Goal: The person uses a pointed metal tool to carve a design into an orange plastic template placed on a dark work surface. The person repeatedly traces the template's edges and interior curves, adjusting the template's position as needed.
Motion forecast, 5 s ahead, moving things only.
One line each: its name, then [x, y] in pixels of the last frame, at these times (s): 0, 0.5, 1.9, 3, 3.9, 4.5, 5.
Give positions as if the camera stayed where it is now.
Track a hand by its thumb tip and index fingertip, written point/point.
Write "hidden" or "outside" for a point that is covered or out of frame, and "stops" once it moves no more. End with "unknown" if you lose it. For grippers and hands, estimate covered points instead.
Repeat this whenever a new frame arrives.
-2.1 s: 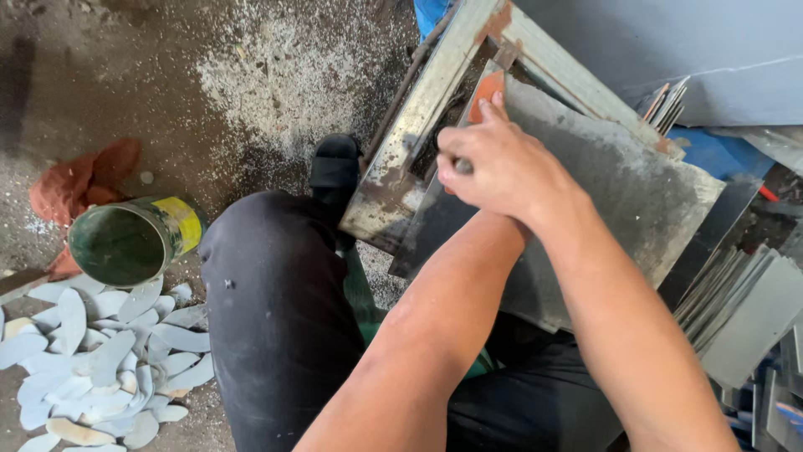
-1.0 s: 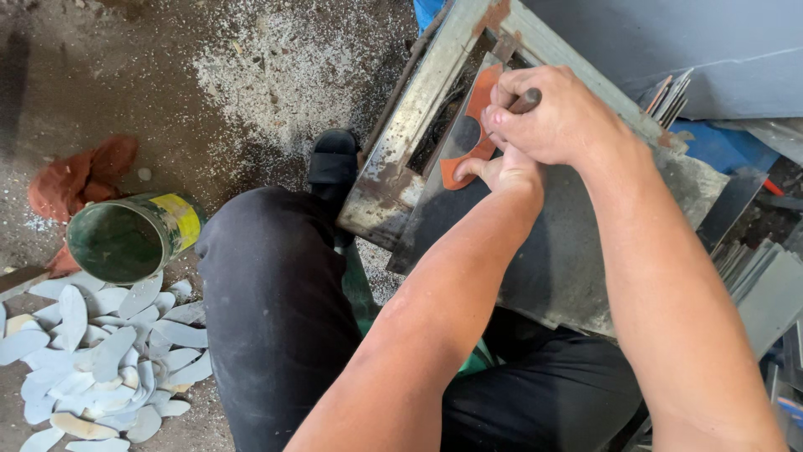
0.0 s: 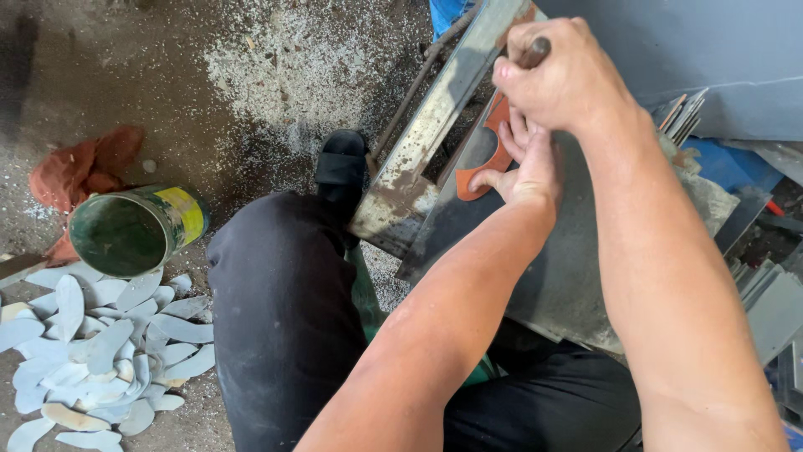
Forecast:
orange curved plastic template: [498, 151] [477, 172] [583, 305] [608, 253] [630, 233] [642, 225] [630, 193]
pointed metal scribe with brown handle: [527, 58] [606, 93] [596, 340] [623, 288] [641, 270] [653, 262] [643, 266]
dark grey rectangular slate sheet: [571, 216] [571, 216] [645, 369] [650, 321] [658, 274] stops
left hand: [461, 179]/[496, 122] [440, 199]/[475, 146] [548, 304]/[576, 264] [578, 282]/[612, 215] [582, 285]/[636, 191] [593, 279]/[652, 183] [610, 230]/[627, 184]
right hand: [505, 66]/[521, 73] [619, 70]/[624, 91] [546, 348]/[582, 346] [560, 311]/[596, 297] [575, 292]/[618, 278] [586, 285]/[631, 271] [581, 293]/[624, 274]

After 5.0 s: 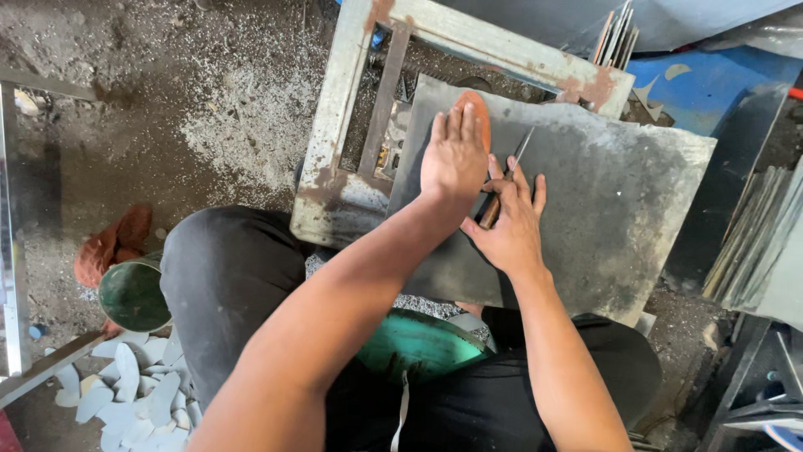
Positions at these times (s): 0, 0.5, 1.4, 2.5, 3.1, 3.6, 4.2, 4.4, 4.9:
orange curved plastic template: [477, 119] [470, 113] [473, 106] [496, 82] [476, 77] [467, 160] [471, 151] [488, 132] [487, 137]
pointed metal scribe with brown handle: [506, 180] [529, 44] [542, 56] [491, 245] [460, 115] [449, 104] [461, 127] [485, 73] [468, 70]
left hand: [473, 158]/[473, 113] [476, 151]/[468, 112] [469, 138]/[472, 100] [503, 129]/[505, 115] [474, 171]/[510, 120] [465, 191]/[517, 136] [465, 176]/[517, 122] [456, 177]/[494, 101] [458, 172]/[495, 110]
right hand: [463, 221]/[490, 192] [519, 16]/[526, 43] [530, 31]/[541, 63] [490, 228]/[494, 219] [438, 123]/[462, 120] [434, 113]/[445, 108] [444, 125]/[457, 117] [460, 85]/[476, 87] [449, 70]/[467, 63]

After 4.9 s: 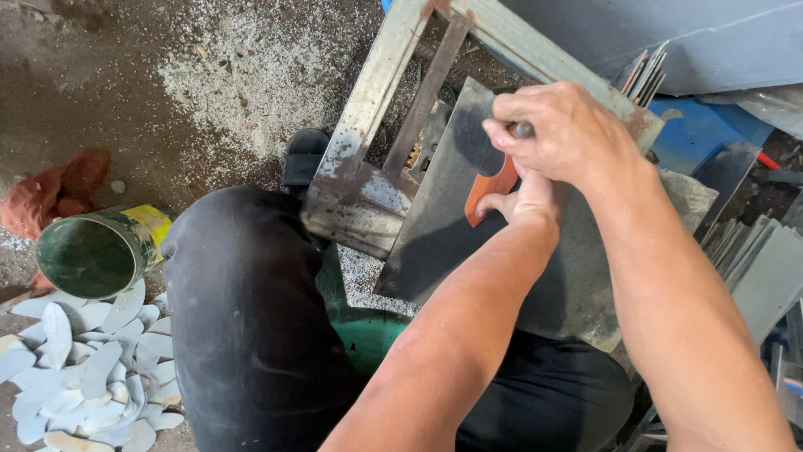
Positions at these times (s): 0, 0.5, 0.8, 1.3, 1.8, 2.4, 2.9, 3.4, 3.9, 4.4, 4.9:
orange curved plastic template: [502, 176] [503, 171] [502, 173] [501, 174] [500, 175] [481, 178] [475, 102] [510, 170] [522, 108] [543, 96] [548, 95]
pointed metal scribe with brown handle: [517, 131] [543, 93] [542, 93] [539, 97] [538, 95] [665, 173] [557, 199] [577, 205] [553, 146] [571, 136] [574, 132]
dark grey rectangular slate sheet: [547, 216] [547, 216] [547, 216] [547, 216] [547, 216] [547, 216] [549, 170] [564, 166] [572, 154] stops
left hand: [468, 204]/[514, 151] [464, 208]/[508, 139] [462, 210]/[506, 138] [462, 211]/[505, 143] [459, 212]/[501, 141] [496, 198]/[512, 152] [447, 162]/[456, 121] [476, 133]/[495, 115] [502, 156]/[529, 73] [506, 136]/[540, 58] [511, 136]/[541, 55]
right hand: [498, 127]/[517, 123] [538, 75]/[559, 98] [535, 74]/[555, 94] [532, 76]/[552, 100] [535, 76]/[551, 97] [634, 166]/[632, 160] [526, 213]/[534, 206] [546, 208]/[551, 203] [485, 191]/[522, 147] [501, 167]/[538, 132] [507, 165]/[540, 129]

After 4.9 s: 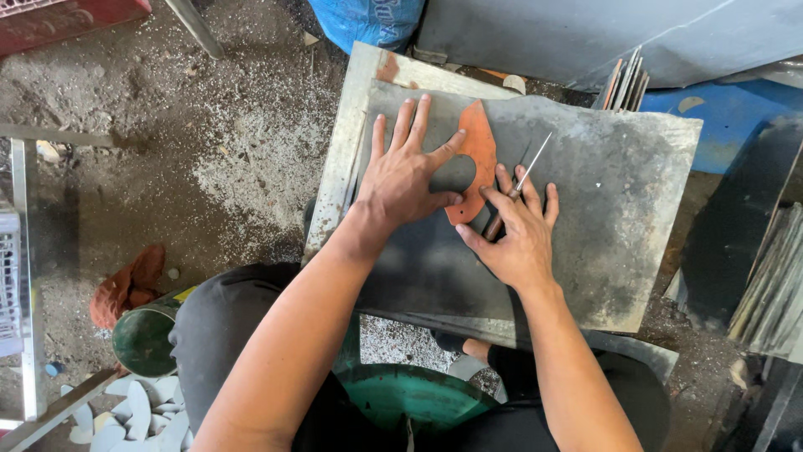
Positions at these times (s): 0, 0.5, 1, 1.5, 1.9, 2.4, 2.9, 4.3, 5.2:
orange curved plastic template: [481, 163] [479, 165] [478, 166] [477, 166] [478, 169] [475, 153] [474, 154] [467, 144] [466, 146]
pointed metal scribe with brown handle: [516, 191] [514, 194] [512, 197] [511, 196] [510, 198] [511, 199] [506, 202] [525, 120] [499, 280]
left hand: [455, 205]/[464, 132] [441, 218]/[464, 140] [428, 230]/[463, 140] [429, 230]/[464, 141] [447, 199]/[459, 143] [462, 195]/[457, 158] [465, 196]/[461, 157] [459, 191]/[469, 160] [462, 186]/[468, 171]
right hand: [459, 231]/[483, 193] [458, 234]/[480, 199] [455, 235]/[478, 200] [452, 235]/[476, 201] [454, 237]/[478, 203] [464, 247]/[481, 207] [463, 249]/[479, 210] [511, 102]/[518, 116] [492, 263]/[493, 275]

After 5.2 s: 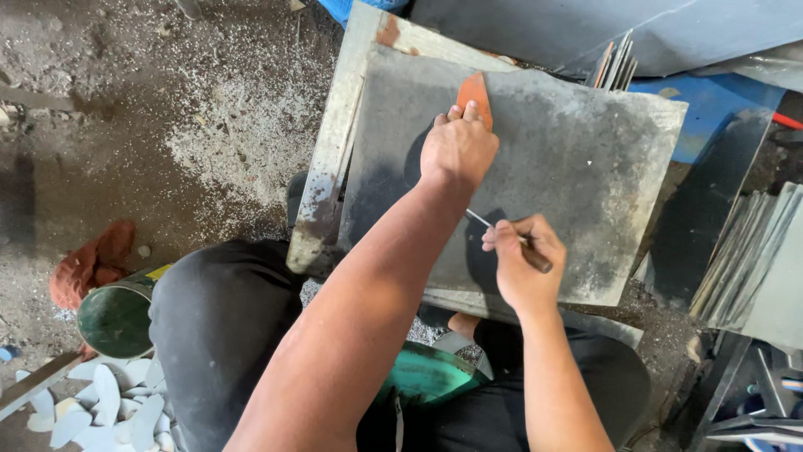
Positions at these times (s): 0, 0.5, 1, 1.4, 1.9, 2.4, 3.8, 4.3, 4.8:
orange curved plastic template: [474, 105] [477, 102] [479, 99] [481, 91] [479, 89] [477, 124] [487, 128] [489, 130] [488, 120]
pointed metal scribe with brown handle: [509, 239] [505, 237] [567, 234] [469, 248] [560, 243] [498, 124] [498, 76] [484, 61] outside
left hand: [469, 147]/[474, 133] [471, 146]/[475, 132] [477, 143]/[480, 139] [484, 138]/[488, 141] [486, 127]/[487, 119] [459, 160]/[485, 108] [461, 152]/[489, 112] [459, 158]/[491, 113] [454, 162]/[488, 106]
right hand: [503, 222]/[503, 234] [491, 220]/[491, 230] [542, 202]/[543, 219] [455, 228]/[466, 218] [531, 212]/[541, 218] [475, 123]/[497, 117] [477, 77]/[498, 79] [463, 68]/[487, 69] outside

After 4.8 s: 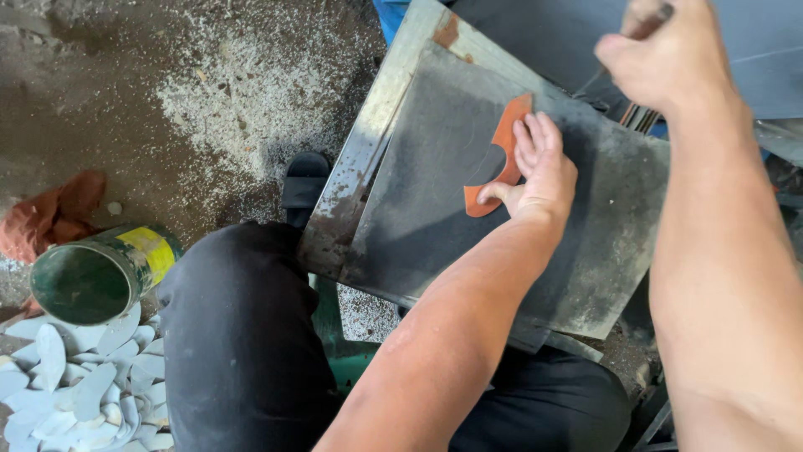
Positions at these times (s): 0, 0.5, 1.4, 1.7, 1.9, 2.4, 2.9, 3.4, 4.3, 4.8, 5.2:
orange curved plastic template: [508, 156] [488, 190] [537, 231] [585, 182] [602, 164] [604, 156] [603, 156] [603, 155] [594, 145] [588, 118] [590, 112]
pointed metal scribe with brown handle: [621, 56] [593, 263] [576, 251] [605, 213] [618, 197] [617, 193] [616, 190] [617, 190] [615, 193] [733, 83] [703, 31]
left hand: [468, 191]/[509, 141] [478, 254]/[475, 203] [510, 277]/[527, 197] [552, 233]/[576, 144] [571, 219]/[599, 122] [576, 215]/[596, 117] [574, 214]/[594, 117] [575, 217]/[594, 117] [557, 197]/[587, 125] [582, 172]/[580, 147] [579, 167]/[579, 146]
right hand: [622, 47]/[635, 63] [556, 261]/[572, 255] [515, 285]/[554, 248] [532, 255]/[575, 208] [545, 234]/[587, 194] [551, 227]/[584, 189] [551, 227]/[583, 188] [551, 227]/[582, 189] [547, 232]/[584, 191] [747, 55]/[729, 86] [693, 5]/[688, 38]

